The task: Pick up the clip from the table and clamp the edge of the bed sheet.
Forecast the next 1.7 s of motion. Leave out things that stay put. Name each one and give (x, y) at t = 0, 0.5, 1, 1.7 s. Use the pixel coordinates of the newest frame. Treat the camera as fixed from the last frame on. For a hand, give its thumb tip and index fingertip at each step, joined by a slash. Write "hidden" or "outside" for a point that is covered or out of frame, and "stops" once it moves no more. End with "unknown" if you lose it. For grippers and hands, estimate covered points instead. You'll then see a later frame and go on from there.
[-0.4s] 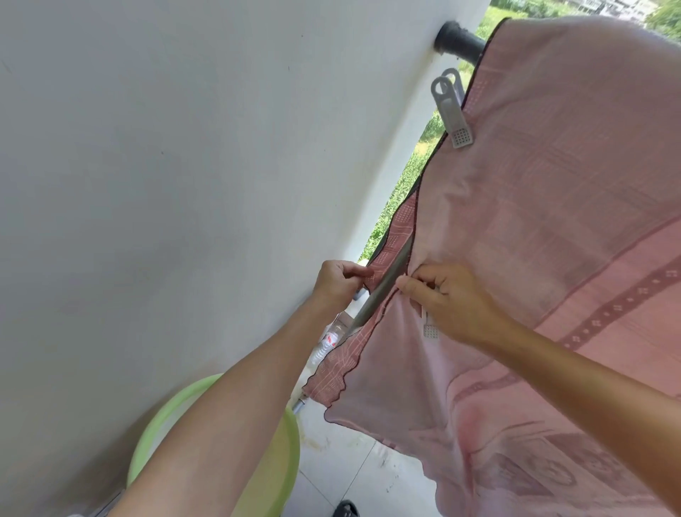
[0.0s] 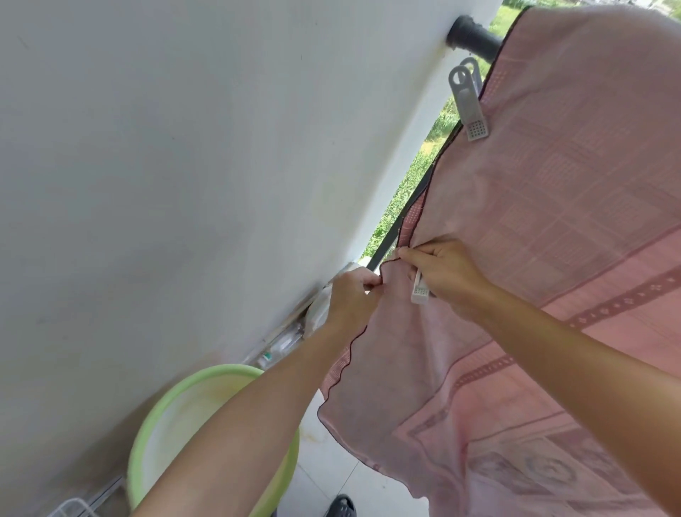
small white plastic clip: (420, 287) (383, 240) (377, 261) (375, 259)
pink patterned bed sheet: (537, 267) (522, 277) (515, 281) (539, 291)
left hand: (385, 292)/(384, 293) (385, 273)/(379, 281) (371, 278)/(370, 276) (370, 281)/(369, 282)
right hand: (401, 250)/(403, 271) (378, 246)/(377, 220) (363, 250)/(367, 244) (377, 249)/(385, 252)

